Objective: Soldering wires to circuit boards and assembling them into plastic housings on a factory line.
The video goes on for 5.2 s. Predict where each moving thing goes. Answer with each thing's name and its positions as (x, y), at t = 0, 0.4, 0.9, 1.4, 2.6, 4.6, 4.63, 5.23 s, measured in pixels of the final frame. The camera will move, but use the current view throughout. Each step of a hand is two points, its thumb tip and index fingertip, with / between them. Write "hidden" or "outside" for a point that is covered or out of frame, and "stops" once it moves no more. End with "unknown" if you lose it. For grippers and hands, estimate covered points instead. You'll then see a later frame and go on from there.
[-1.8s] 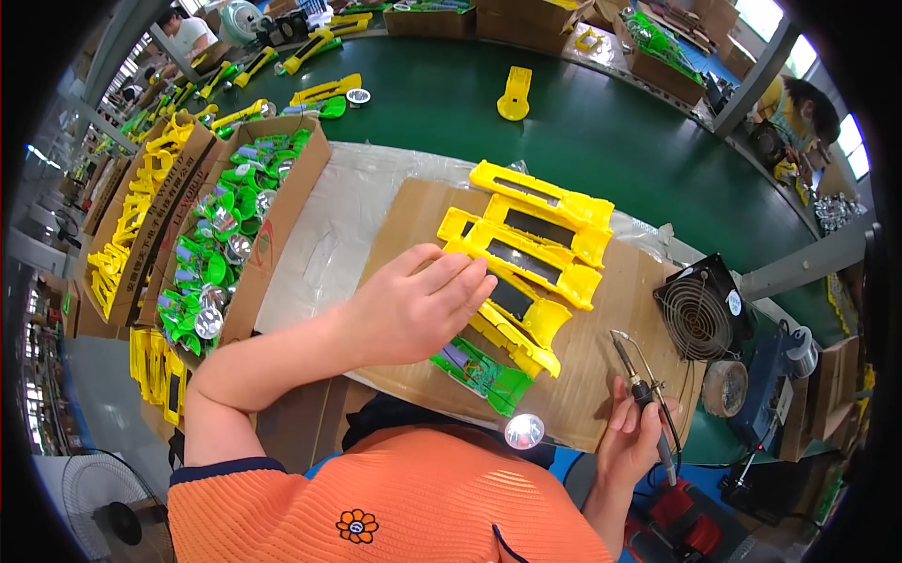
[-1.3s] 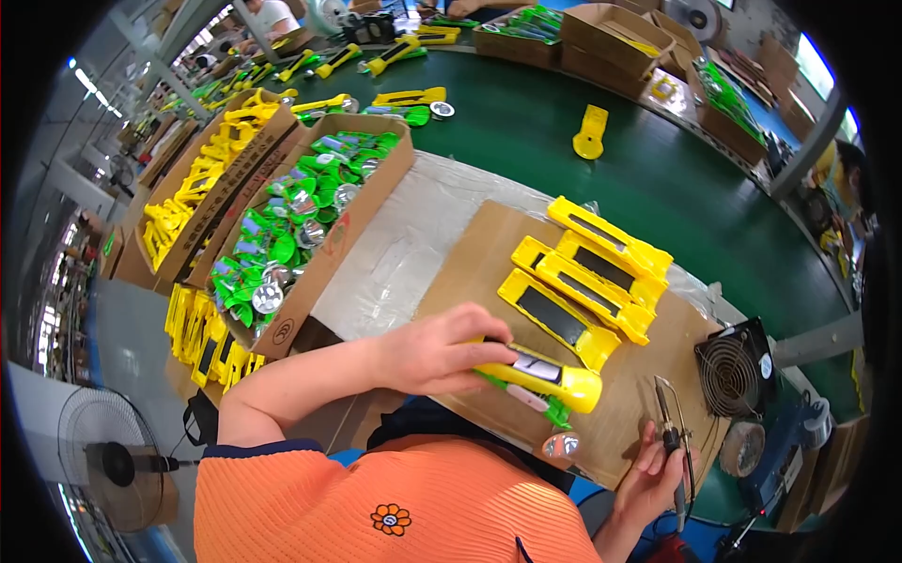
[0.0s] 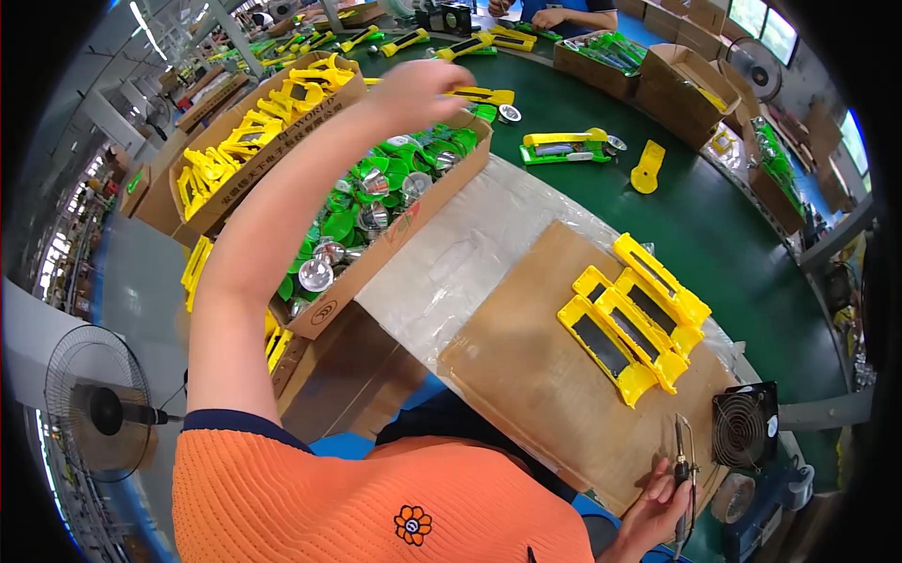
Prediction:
soldering iron: (682, 472) (677, 478) (680, 475) (678, 478) (677, 479) (642, 469) stops
yellow housing shell with dark panel: (567, 138) (571, 141) (572, 413) (601, 405) (606, 414) stops
green housing with circuit board and reflector: (567, 155) (571, 155) (561, 438) (583, 446) stops
left hand: (461, 105)/(462, 86) (546, 167)/(538, 140) (526, 392)/(571, 372) (571, 407)/(596, 383) (569, 371)/(575, 366) (595, 415)/(587, 412) stops
right hand: (689, 484)/(684, 485) (682, 490)/(678, 494) (686, 487)/(680, 492) (684, 491)/(678, 497) (684, 493)/(680, 493) (649, 476)/(660, 476) stops

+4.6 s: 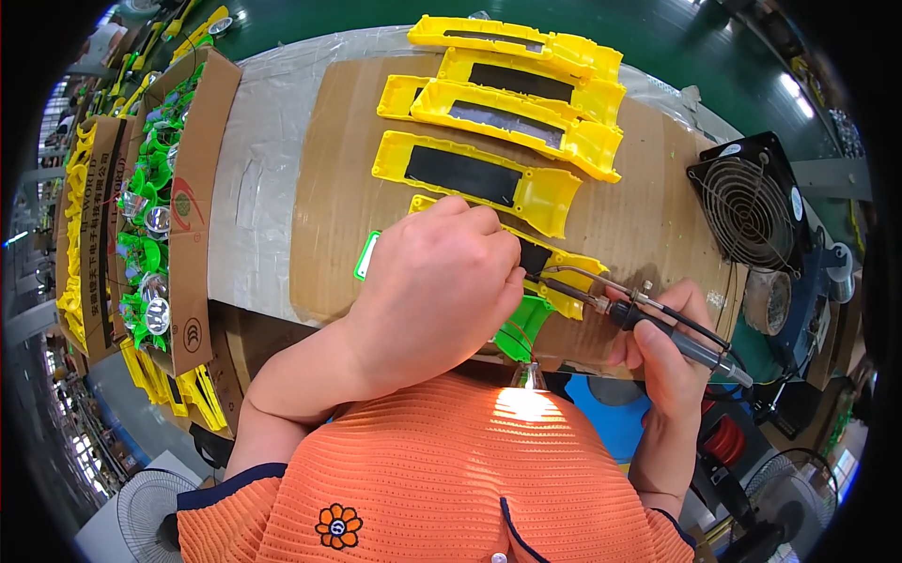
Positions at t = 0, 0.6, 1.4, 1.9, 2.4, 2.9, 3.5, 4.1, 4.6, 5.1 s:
soldering iron: (627, 315) (632, 317) (630, 319) (624, 316) (642, 321) (670, 323) (680, 317) (684, 316) (683, 313) (690, 308)
yellow housing shell with dark panel: (533, 259) (533, 259) (533, 259) (533, 259) (533, 259) (533, 259) (522, 257) (484, 293) outside outside
green housing with circuit board and reflector: (516, 321) (516, 321) (516, 321) (516, 321) (516, 321) (516, 321) (516, 321) (472, 330) outside outside
left hand: (511, 270)/(497, 270) (506, 273)/(497, 270) (505, 277)/(500, 272) (506, 277)/(499, 272) (504, 277)/(497, 272) (505, 274)/(499, 273) (477, 230)/(482, 212) (420, 319)/(452, 268) outside (470, 229)/(451, 194)
right hand: (641, 323)/(659, 317) (651, 323)/(664, 316) (644, 325)/(660, 319) (637, 326)/(654, 319) (655, 329)/(666, 324) (689, 337)/(690, 330) (697, 334)/(696, 332) (700, 331)/(698, 332) (700, 329)/(699, 328) (707, 325)/(703, 327)

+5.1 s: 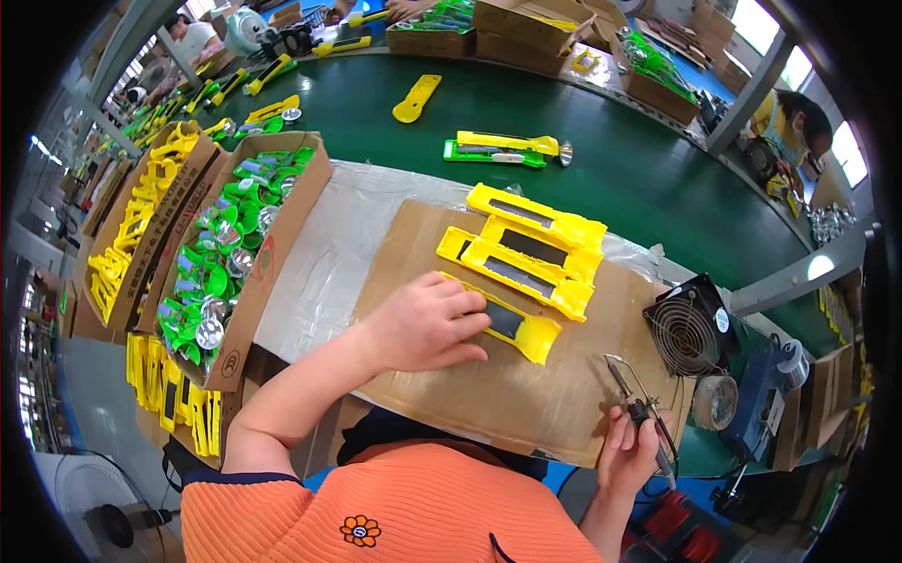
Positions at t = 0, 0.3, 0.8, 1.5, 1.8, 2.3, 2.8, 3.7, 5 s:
soldering iron: (638, 411) (640, 410) (642, 416) (647, 416) (647, 416) (647, 416) (629, 405) (599, 412) (607, 410)
yellow housing shell with dark panel: (507, 141) (510, 140) (529, 219) (503, 364) (507, 351) (533, 373) stops
green housing with circuit board and reflector: (495, 155) (510, 156) (532, 251) (513, 410) stops
left hand: (485, 345)/(477, 320) (497, 148)/(495, 111) (473, 255)/(490, 204) (464, 378)/(482, 335) (490, 332)/(487, 324) (488, 332)/(490, 318) (508, 392)/(505, 379) (507, 377)/(503, 373) (513, 373)/(504, 370)
right hand: (651, 421)/(650, 425) (652, 420)/(651, 423) (652, 425)/(653, 429) (661, 425)/(655, 435) (659, 424)/(655, 433) (658, 426)/(654, 434) (641, 415)/(644, 406) (611, 417)/(622, 411) (615, 415)/(626, 410)

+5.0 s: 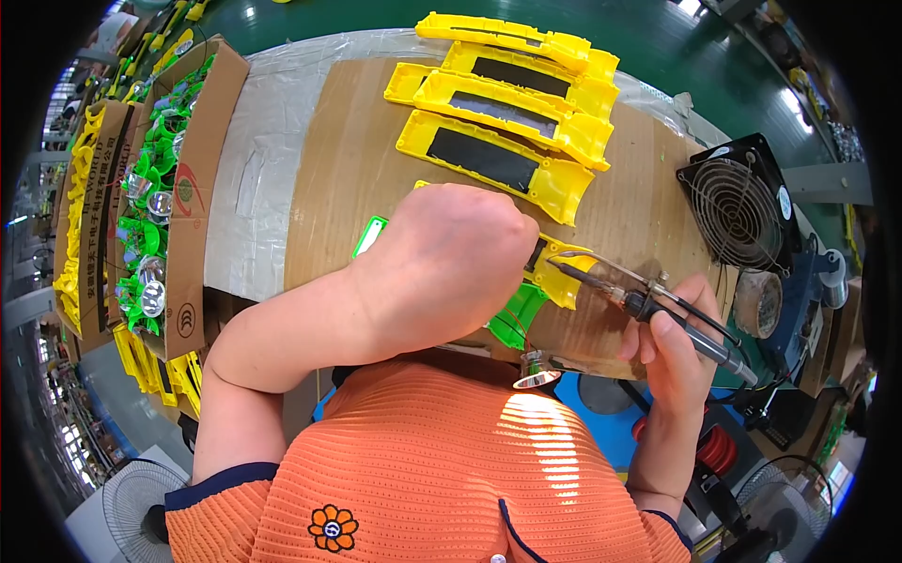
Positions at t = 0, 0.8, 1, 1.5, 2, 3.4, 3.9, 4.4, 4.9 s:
soldering iron: (641, 305) (677, 309) (677, 307) (678, 308) (678, 301) (691, 288) (691, 294) (692, 305) (612, 343)
yellow housing shell with dark panel: (538, 256) (538, 256) (538, 256) (508, 241) (473, 285) outside stops
green housing with circuit board and reflector: (513, 312) (513, 312) (513, 312) (513, 312) (465, 323) outside stops
green housing with circuit board and reflector: hidden hidden hidden hidden hidden (150, 172) (121, 150) (436, 263) (457, 270)
left hand: (507, 257)/(495, 254) (508, 257)/(495, 255) (507, 258)/(490, 254) (458, 216)/(470, 192) (414, 299)/(453, 259) (124, 198)/(130, 170) (115, 184)/(104, 159) (388, 268)/(404, 230) (431, 286)/(439, 274)
right hand: (653, 314)/(666, 306) (696, 319)/(693, 317) (697, 319)/(693, 320) (698, 320)/(693, 321) (699, 315)/(696, 319) (712, 303)/(695, 324) (704, 311)/(698, 322) (710, 318)/(704, 321) (638, 353)/(641, 338)

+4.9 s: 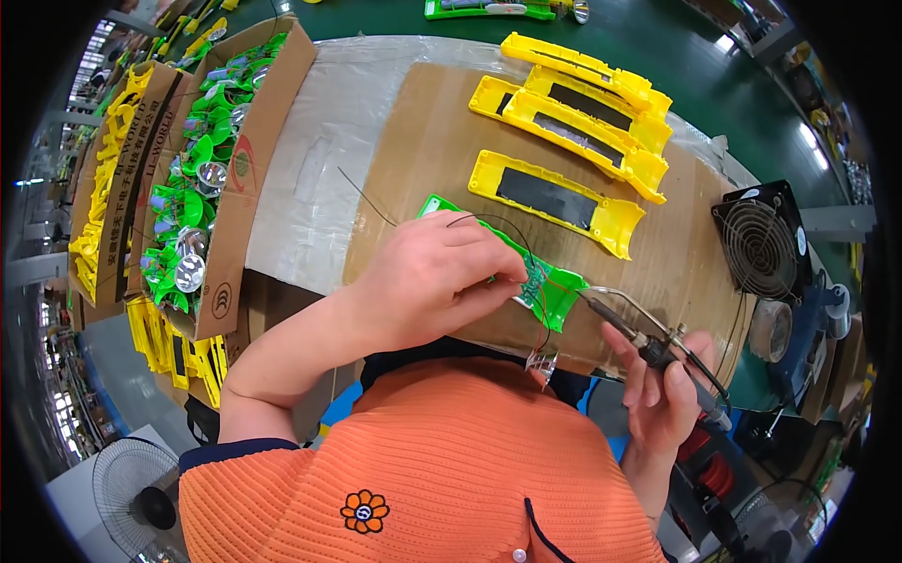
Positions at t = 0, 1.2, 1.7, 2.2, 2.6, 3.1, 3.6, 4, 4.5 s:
soldering iron: (655, 353) (613, 333) (610, 332) (616, 332) (676, 307) (679, 277) (662, 284) (670, 313) (636, 298)
yellow housing shell with dark panel: (550, 198) (550, 198) (550, 198) (550, 198) (550, 198) (550, 198) (548, 219) (579, 267) (579, 267)
left hand: (502, 290)/(514, 279) (503, 277)/(500, 269) (502, 278)/(499, 271) (498, 279)/(497, 272) (496, 282)/(495, 275) (492, 231)/(494, 194) (489, 187)/(510, 171) (537, 235)/(538, 227) (537, 237)/(536, 237)
right hand: (678, 362)/(679, 350) (630, 345)/(642, 334) (627, 344)/(640, 334) (632, 344)/(642, 332) (702, 320)/(696, 311) (698, 288)/(697, 280) (680, 295)/(683, 289) (688, 319)/(692, 308) (653, 307)/(664, 299)

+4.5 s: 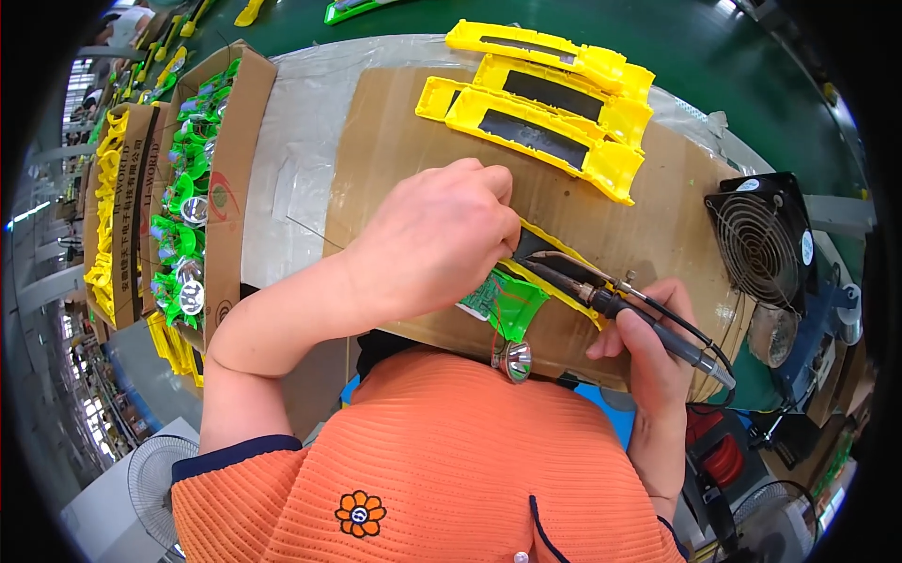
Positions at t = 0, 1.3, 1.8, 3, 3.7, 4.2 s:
soldering iron: (607, 303) (643, 321) (651, 325) (601, 301) (650, 326) (645, 322)
right hand: (624, 314)/(640, 304) (656, 336)/(667, 325) (664, 341)/(673, 332) (616, 312)/(632, 304) (667, 341)/(672, 331) (660, 336)/(668, 329)

